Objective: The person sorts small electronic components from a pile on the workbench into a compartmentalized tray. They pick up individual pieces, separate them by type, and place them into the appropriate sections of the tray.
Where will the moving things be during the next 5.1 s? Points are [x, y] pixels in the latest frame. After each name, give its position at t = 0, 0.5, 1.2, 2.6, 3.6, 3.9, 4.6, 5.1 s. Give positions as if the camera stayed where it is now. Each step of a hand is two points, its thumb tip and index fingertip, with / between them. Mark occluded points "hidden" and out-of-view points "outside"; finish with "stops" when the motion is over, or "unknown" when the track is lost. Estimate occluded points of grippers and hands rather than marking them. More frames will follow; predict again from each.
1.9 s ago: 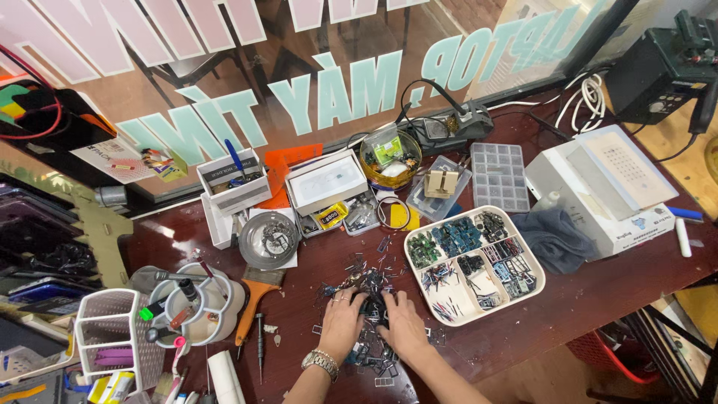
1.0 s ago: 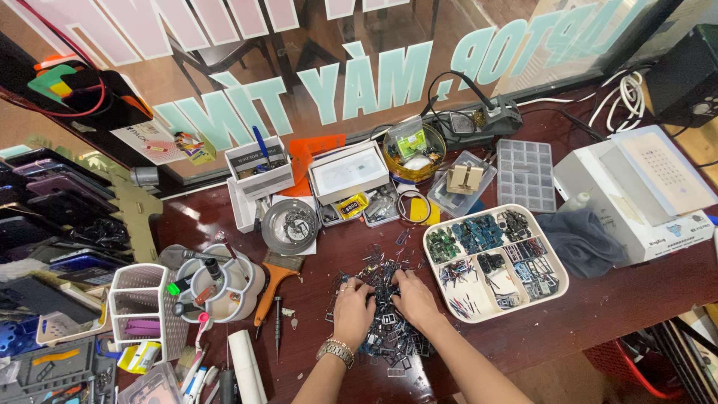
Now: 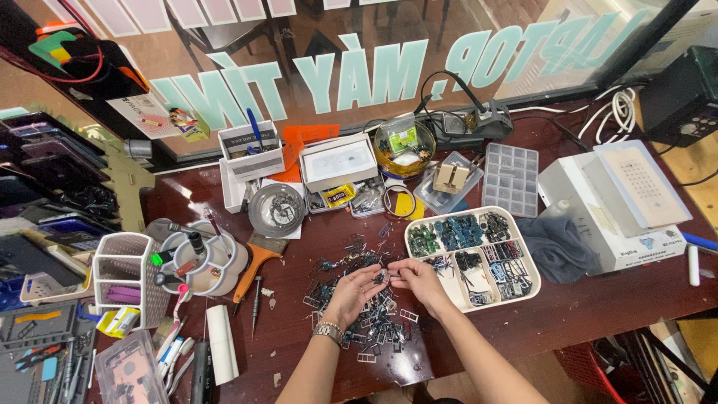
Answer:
bunch of small thin components: [379, 277] [377, 278] [377, 276] [360, 267] [356, 287] [363, 282] [379, 275] [388, 274]
left hand: [370, 273]/[380, 268] [367, 273]/[372, 267] [375, 277]/[378, 264] [360, 267]/[363, 261] [353, 282]/[358, 279] [360, 281]/[364, 278] [375, 271]/[380, 271] [380, 267]/[385, 268]
right hand: [401, 269]/[390, 266] [390, 277]/[388, 273] [385, 273]/[387, 267] [403, 281]/[399, 275] [384, 284]/[387, 276] [380, 286]/[391, 282] [381, 277]/[382, 280] [399, 270]/[396, 272]

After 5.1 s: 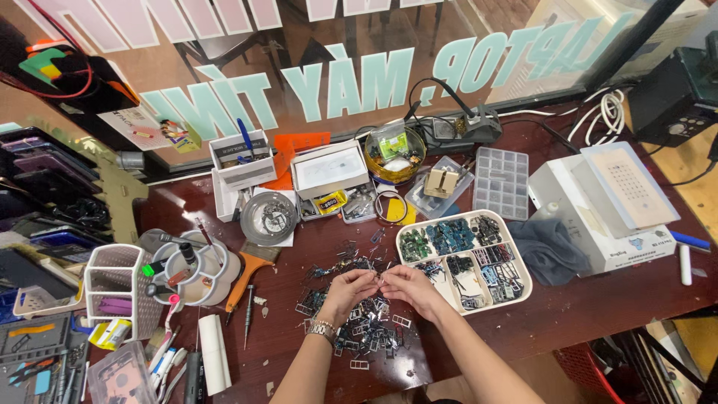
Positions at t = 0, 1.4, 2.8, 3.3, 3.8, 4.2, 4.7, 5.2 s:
pile of small phone components: [357, 316] [357, 316] [346, 310] stops
bunch of small thin components: [377, 281] [439, 280] hidden hidden hidden hidden hidden hidden
bunch of small dark components: hidden hidden hidden [362, 279] [361, 275] [363, 278] [359, 285] [400, 277]
left hand: [369, 274]/[375, 275] [434, 274]/[441, 273] [335, 290]/[337, 283] [358, 277]/[356, 270] [352, 275]/[357, 268] [366, 278]/[365, 274] [353, 281]/[360, 274] [393, 272]/[401, 266]
right hand: [388, 277]/[386, 278] [463, 277]/[465, 272] [347, 288]/[357, 276] [367, 282]/[367, 280] [380, 276]/[369, 271] [370, 286]/[370, 282] [372, 279]/[368, 279] [416, 268]/[417, 266]

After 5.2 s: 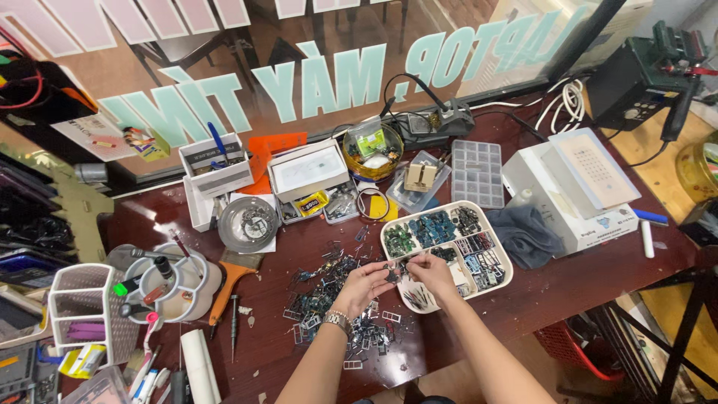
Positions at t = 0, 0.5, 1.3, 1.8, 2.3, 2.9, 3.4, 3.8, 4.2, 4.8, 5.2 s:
bunch of small dark components: [393, 275] [400, 267] [405, 266] [409, 268] [410, 263] [418, 263] [448, 251] [473, 214] [476, 218] [492, 242] [496, 248]
left hand: [385, 271]/[393, 264] [396, 263]/[398, 258] [393, 262]/[398, 256] [400, 262]/[404, 258] [402, 262]/[407, 253] [407, 260]/[411, 257] [441, 246]/[444, 245] [467, 220]/[469, 218] [474, 215]/[472, 215] [488, 241]/[487, 243] [491, 251]/[490, 254]
right hand: [407, 265]/[408, 263] [404, 266]/[405, 262] [420, 256]/[418, 258] [438, 289]/[438, 285] [416, 265]/[417, 262] [427, 261]/[423, 257] [457, 251]/[454, 249] [481, 214]/[482, 210] [485, 222]/[481, 220] [504, 249]/[506, 243] [507, 246]/[508, 241]

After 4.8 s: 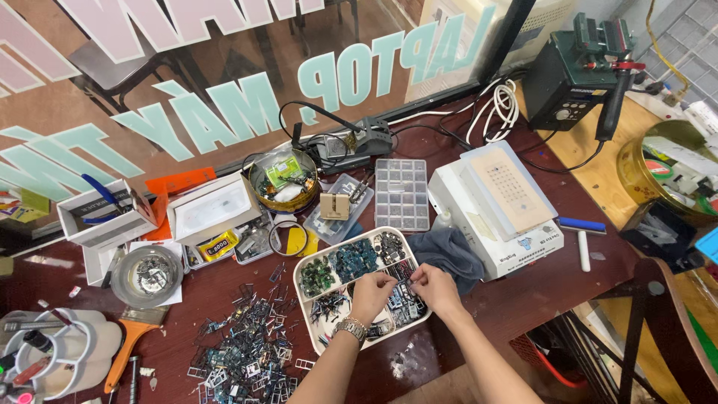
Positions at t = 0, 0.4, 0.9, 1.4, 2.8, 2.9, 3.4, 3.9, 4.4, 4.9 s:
bunch of small dark components: [401, 282] [402, 289] [343, 299] hidden hidden hidden hidden hidden hidden hidden
small silver SIM tray: hidden hidden hidden hidden [289, 344] [289, 343] [284, 338] [288, 329] [348, 315] [367, 316]
left hand: [394, 282]/[395, 283] [397, 293]/[399, 295] [340, 298]/[344, 298] [243, 336]/[246, 330] [268, 375]/[270, 359] [268, 374]/[271, 355] [278, 344]/[281, 339] [285, 337]/[289, 329] [347, 321]/[347, 317] [362, 319]/[362, 313]
right hand: [414, 288]/[416, 281] [412, 288]/[412, 282] [348, 302]/[351, 298] [280, 340]/[275, 329] [294, 342]/[291, 339] [294, 345]/[292, 340] [291, 336]/[291, 330] [292, 329]/[291, 313] [352, 318]/[352, 312] [378, 331]/[376, 328]

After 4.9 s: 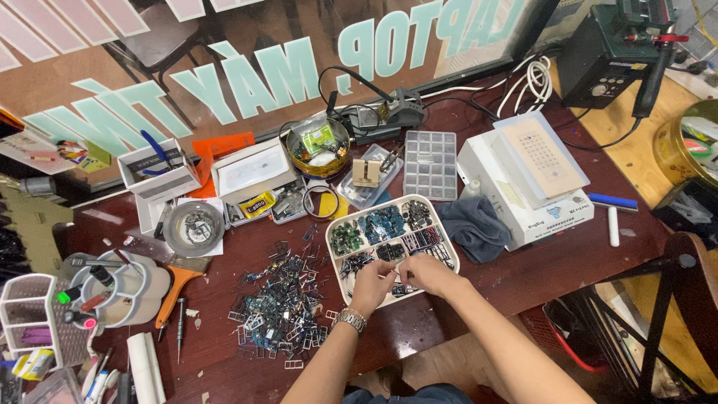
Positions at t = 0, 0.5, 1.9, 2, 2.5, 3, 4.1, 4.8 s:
pile of small phone components: [279, 306] [279, 306] [264, 317] stops
pinch of tiny phone parts: hidden hidden hidden hidden [284, 281] [281, 280] [277, 285] [356, 265]
left hand: [393, 274]/[393, 268] [385, 276]/[386, 274] [254, 311]/[249, 300] [255, 310]/[252, 300] [275, 283]/[281, 279] [270, 284]/[276, 278] [269, 287]/[272, 280] [349, 271]/[350, 267]
right hand: [408, 284]/[406, 282] [398, 274]/[396, 271] [274, 316]/[269, 297] [279, 306]/[275, 295] [290, 280]/[288, 278] [288, 278]/[288, 276] [284, 285]/[285, 283] [363, 271]/[360, 265]

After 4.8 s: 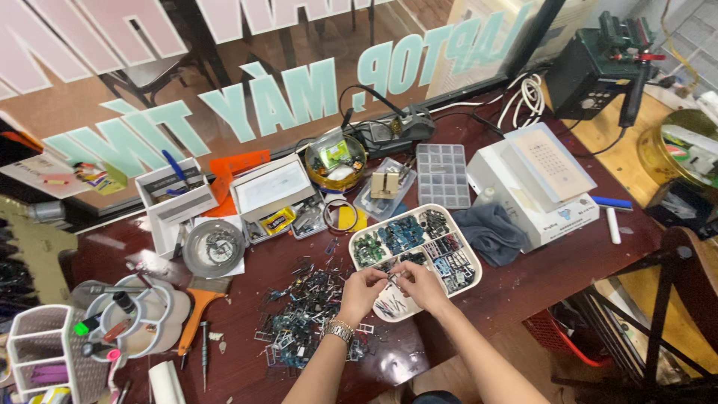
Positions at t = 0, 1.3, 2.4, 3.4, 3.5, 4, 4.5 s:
pile of small phone components: [303, 319] [303, 319] [316, 321] [316, 326] [317, 328] [322, 324] [325, 332]
left hand: [386, 282]/[385, 278] [395, 280]/[396, 274] [309, 309]/[310, 300] [298, 313]/[294, 309] [298, 315]/[294, 311] [302, 320]/[298, 316] [306, 290]/[318, 286]
right hand: [398, 281]/[394, 275] [407, 275]/[406, 267] [331, 299]/[324, 288] [319, 304]/[310, 293] [318, 302]/[312, 292] [320, 297]/[316, 288] [317, 292]/[318, 289]

